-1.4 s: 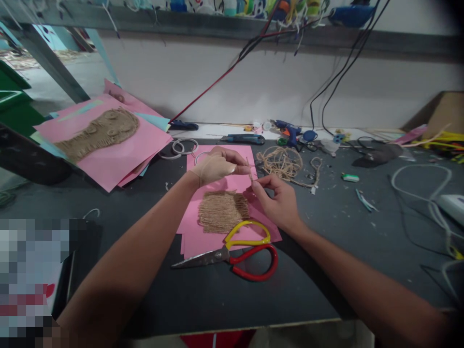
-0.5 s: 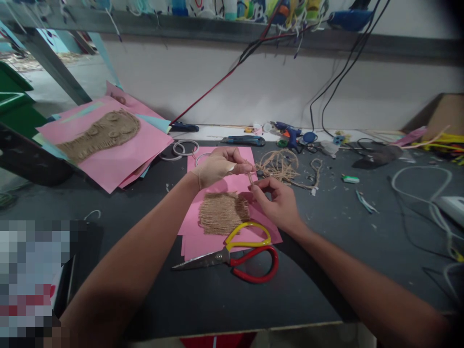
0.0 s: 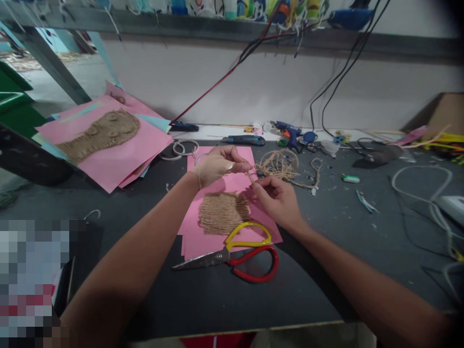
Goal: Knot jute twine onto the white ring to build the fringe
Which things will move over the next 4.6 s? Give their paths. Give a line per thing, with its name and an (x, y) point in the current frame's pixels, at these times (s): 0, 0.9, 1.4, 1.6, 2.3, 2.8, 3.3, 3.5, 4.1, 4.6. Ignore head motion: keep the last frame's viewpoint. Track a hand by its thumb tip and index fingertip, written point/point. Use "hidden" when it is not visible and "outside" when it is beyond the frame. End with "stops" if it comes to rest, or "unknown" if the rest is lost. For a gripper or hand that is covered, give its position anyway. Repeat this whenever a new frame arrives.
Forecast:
long tangled jute twine: (281, 165) (280, 165) (280, 165) (280, 165) (281, 168) (282, 166) (283, 166) (285, 166) (289, 170) (289, 170)
left hand: (250, 169)/(238, 164) (251, 168)/(238, 163) (251, 169)/(238, 165) (249, 169)/(240, 163) (242, 171)/(236, 164) (237, 173)/(234, 164) (236, 171)/(231, 164) (237, 171)/(231, 163) (236, 170)/(230, 162) (227, 157)/(220, 153)
right hand: (254, 186)/(254, 190) (251, 184)/(255, 183) (252, 184)/(254, 187) (251, 185)/(254, 186) (249, 187)/(250, 185) (250, 185)/(251, 183) (253, 181)/(251, 181) (250, 182)/(250, 180) (242, 177)/(242, 174) (239, 166)/(239, 165)

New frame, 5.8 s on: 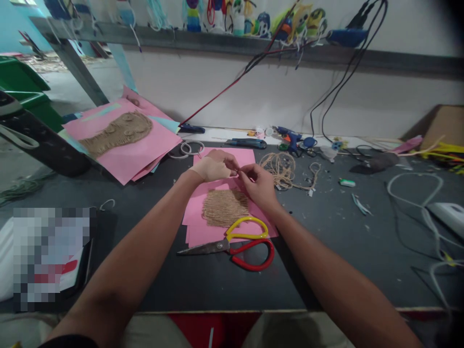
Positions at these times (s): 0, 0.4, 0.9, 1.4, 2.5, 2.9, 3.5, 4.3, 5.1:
red and yellow scissors: (234, 245) (234, 245) (234, 245) (234, 245) (234, 245) (234, 245) (233, 245) (244, 223) (246, 191)
long tangled jute twine: (281, 170) (281, 170) (284, 167) (310, 178) (323, 182) (311, 181) (307, 181) (305, 180) (302, 179)
left hand: (236, 175)/(238, 172) (234, 173)/(237, 172) (227, 168)/(227, 169) (216, 155)/(216, 154) (192, 129)/(191, 127) (209, 157)/(209, 156) (213, 157)/(213, 156) (212, 157)/(213, 157) (223, 160)/(223, 160)
right hand: (240, 173)/(240, 173) (240, 172)/(240, 173) (248, 173)/(248, 170) (273, 167)/(270, 164) (289, 163)/(287, 161) (266, 174)/(255, 161) (244, 255)/(242, 240) (258, 239)/(256, 232) (252, 184)/(236, 203)

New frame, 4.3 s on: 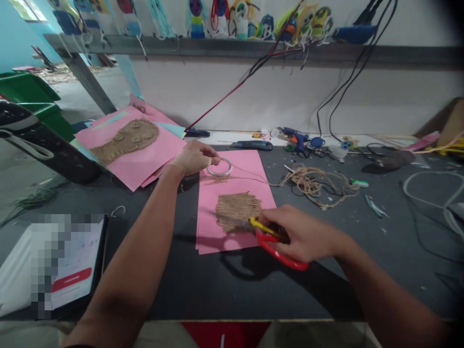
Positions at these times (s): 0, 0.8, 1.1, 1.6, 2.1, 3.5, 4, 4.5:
red and yellow scissors: (254, 228) (255, 195) (255, 195) (255, 194) (254, 195) (255, 197) (256, 198) (260, 194)
left hand: (219, 162)/(219, 161) (230, 164)/(230, 164) (230, 168)/(231, 169) (228, 168)/(230, 169) (228, 168)/(231, 168) (230, 168)/(232, 168) (230, 167)/(232, 167) (232, 163)/(232, 163)
right hand: (270, 246)/(268, 238) (262, 189)/(246, 208) (261, 190)/(246, 210) (256, 193)/(246, 212) (254, 193)/(249, 212) (250, 196)/(245, 211) (250, 198)/(251, 214) (254, 194)/(257, 212)

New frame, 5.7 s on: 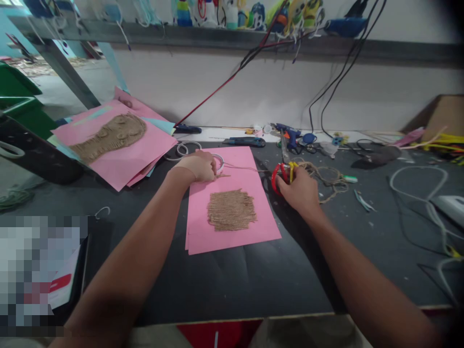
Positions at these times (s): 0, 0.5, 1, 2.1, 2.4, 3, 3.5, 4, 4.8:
red and yellow scissors: (285, 166) (293, 159) (280, 167) (220, 258) stops
white tape ring: (216, 162) (216, 162) (216, 162) (218, 158) (219, 156) (217, 148) (218, 148) (223, 145) (206, 164)
bunch of short jute pieces: (215, 176) (212, 177) (176, 183) stops
left hand: (215, 180)/(214, 178) (212, 180)/(209, 179) (184, 178)/(183, 176) unknown
right hand: (277, 177)/(285, 176) (282, 167)/(291, 166) (273, 178)/(277, 172) (229, 244)/(227, 243) (247, 198)/(243, 197) (220, 158)/(227, 155) (227, 155)/(228, 153) (226, 158)/(233, 157) (231, 156)/(232, 152)

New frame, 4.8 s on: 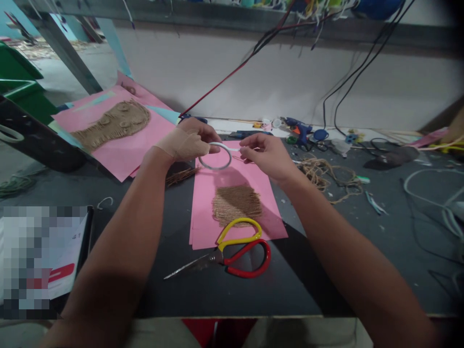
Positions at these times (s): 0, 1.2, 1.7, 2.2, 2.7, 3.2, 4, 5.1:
white tape ring: (215, 157) (222, 157) (225, 149) (224, 150) (228, 149) (227, 142) stops
left hand: (220, 152)/(222, 147) (221, 145)/(233, 146) (223, 145)/(234, 140) (231, 148)/(239, 136) (229, 135)/(237, 132) (231, 137)/(238, 136) (230, 138)/(237, 139) (232, 140)/(236, 143)
right hand: (241, 149)/(242, 145) (227, 158)/(229, 160) (226, 155)/(226, 162) (227, 156)/(229, 162) (228, 161)/(231, 158) (222, 172)/(230, 171) (224, 176)/(232, 173) (226, 181)/(230, 173)

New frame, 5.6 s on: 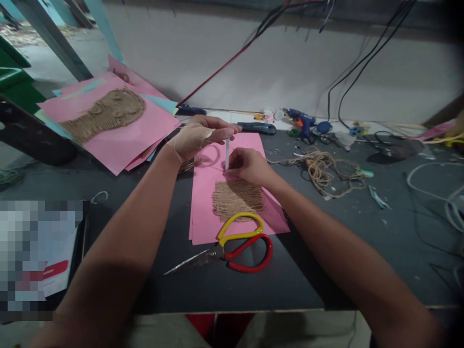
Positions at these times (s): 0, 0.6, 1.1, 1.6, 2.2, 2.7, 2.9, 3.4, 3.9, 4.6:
red and yellow scissors: (226, 249) (226, 249) (226, 249) (226, 249) (221, 254) (280, 184) (283, 165) (271, 167) (264, 166) (260, 163)
left hand: (233, 132)/(236, 134) (236, 142)/(238, 140) (235, 145)/(238, 144) stops
right hand: (227, 175)/(231, 167) (226, 168)/(230, 166) (229, 171)/(224, 172) (248, 194)/(246, 193) (241, 255)/(240, 260) (290, 198)/(281, 185) (283, 183)/(292, 173) (273, 184)/(279, 171) (264, 177)/(271, 170) (260, 169)/(267, 166)

